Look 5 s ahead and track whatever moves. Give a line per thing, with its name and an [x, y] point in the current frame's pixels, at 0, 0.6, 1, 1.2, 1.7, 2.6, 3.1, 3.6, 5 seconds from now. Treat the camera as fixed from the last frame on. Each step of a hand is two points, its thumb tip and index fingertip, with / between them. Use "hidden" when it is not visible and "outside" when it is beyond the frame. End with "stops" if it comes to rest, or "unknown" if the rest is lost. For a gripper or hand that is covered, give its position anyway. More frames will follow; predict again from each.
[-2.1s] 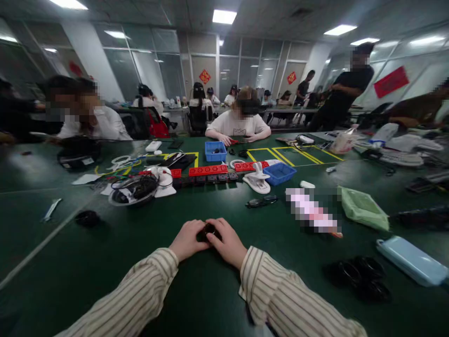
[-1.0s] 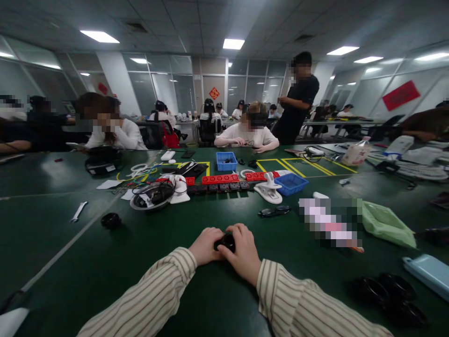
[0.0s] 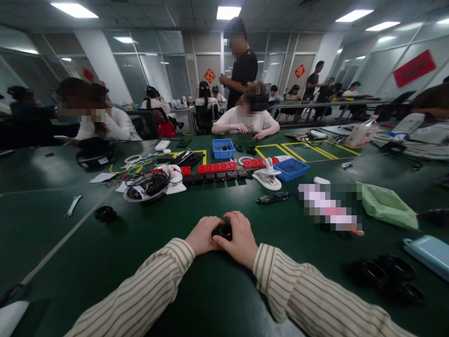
black plastic threaded ring fitting: [222, 231] [222, 233] [223, 235] [220, 240] [221, 236] [223, 236] [222, 239] stops
right hand: [215, 236]/[223, 220] [218, 240]/[219, 219] [217, 238]/[222, 229] [224, 246]/[214, 236] [218, 238]/[221, 230] [217, 239]/[223, 230] [222, 246]/[215, 232] [221, 243]/[218, 236] [225, 249]/[214, 239]

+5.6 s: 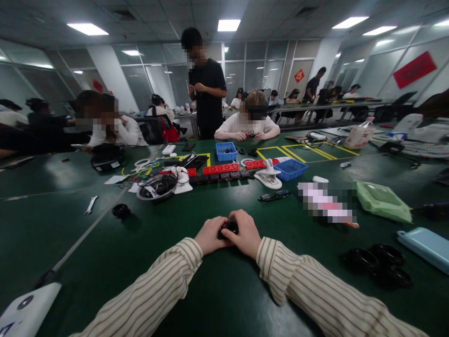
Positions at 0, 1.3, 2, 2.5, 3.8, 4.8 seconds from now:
right hand: [223, 230]/[229, 220] [230, 235]/[223, 229] [226, 231]/[226, 225] [228, 237]/[224, 221] [223, 233]/[224, 220] [226, 228]/[229, 209]

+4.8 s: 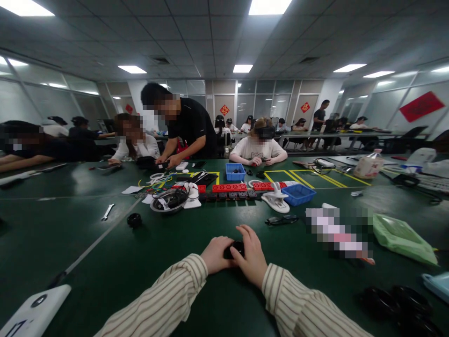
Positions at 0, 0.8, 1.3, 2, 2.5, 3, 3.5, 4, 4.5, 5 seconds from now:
right hand: [233, 247]/[237, 228] [236, 255]/[230, 237] [230, 249]/[237, 232] [232, 251]/[232, 235] [234, 252]/[231, 244] [232, 249]/[235, 234] [238, 256]/[229, 246] [228, 253]/[234, 241] [238, 257]/[230, 246] [228, 254]/[233, 238]

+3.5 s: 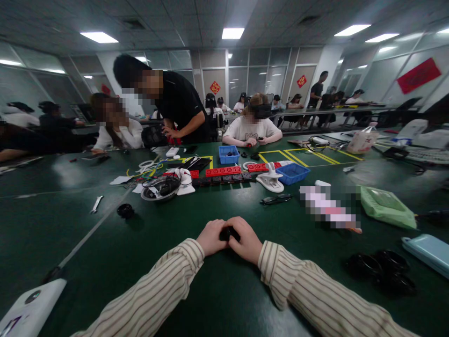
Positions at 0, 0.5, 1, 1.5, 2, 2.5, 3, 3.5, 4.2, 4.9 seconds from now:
right hand: [233, 238]/[224, 229] [224, 236]/[229, 223] [233, 239]/[225, 229] [224, 236]/[228, 221] [233, 239]/[224, 224] [225, 234]/[229, 220] [234, 240]/[224, 231] [224, 234]/[229, 224] [228, 235]/[226, 221] [232, 236]/[226, 223]

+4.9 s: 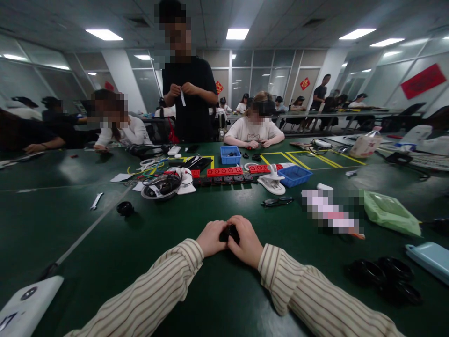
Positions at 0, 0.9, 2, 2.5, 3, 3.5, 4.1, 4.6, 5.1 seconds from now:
right hand: [232, 238]/[227, 225] [231, 237]/[226, 229] [231, 239]/[225, 231] [226, 231]/[234, 225] [234, 241]/[225, 230] [224, 235]/[229, 227] [232, 239]/[225, 224] [226, 235]/[228, 226] [231, 244]/[220, 225]

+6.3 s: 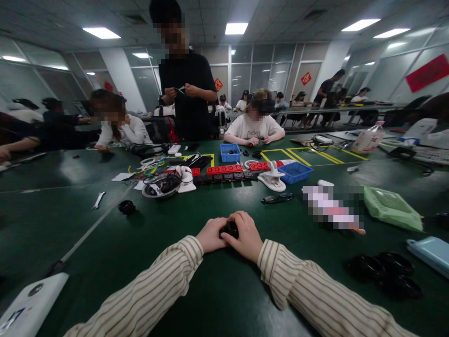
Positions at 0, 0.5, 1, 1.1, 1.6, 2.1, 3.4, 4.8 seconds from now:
black plastic threaded ring fitting: [229, 229] [229, 234] [230, 229] [230, 230] [226, 236] [231, 232] [227, 227] [228, 208]
left hand: [231, 242]/[234, 226] [229, 241]/[230, 231] [236, 246]/[232, 224] [234, 242]/[230, 228] [228, 246]/[230, 237] [233, 241]/[230, 232] [230, 236]/[231, 222] [229, 216]/[227, 209]
right hand: [225, 233]/[229, 222] [231, 236]/[225, 230] [223, 234]/[229, 220] [224, 232]/[230, 224] [232, 243]/[226, 246] [225, 233]/[229, 229] [232, 227]/[223, 220] [224, 207]/[228, 203]

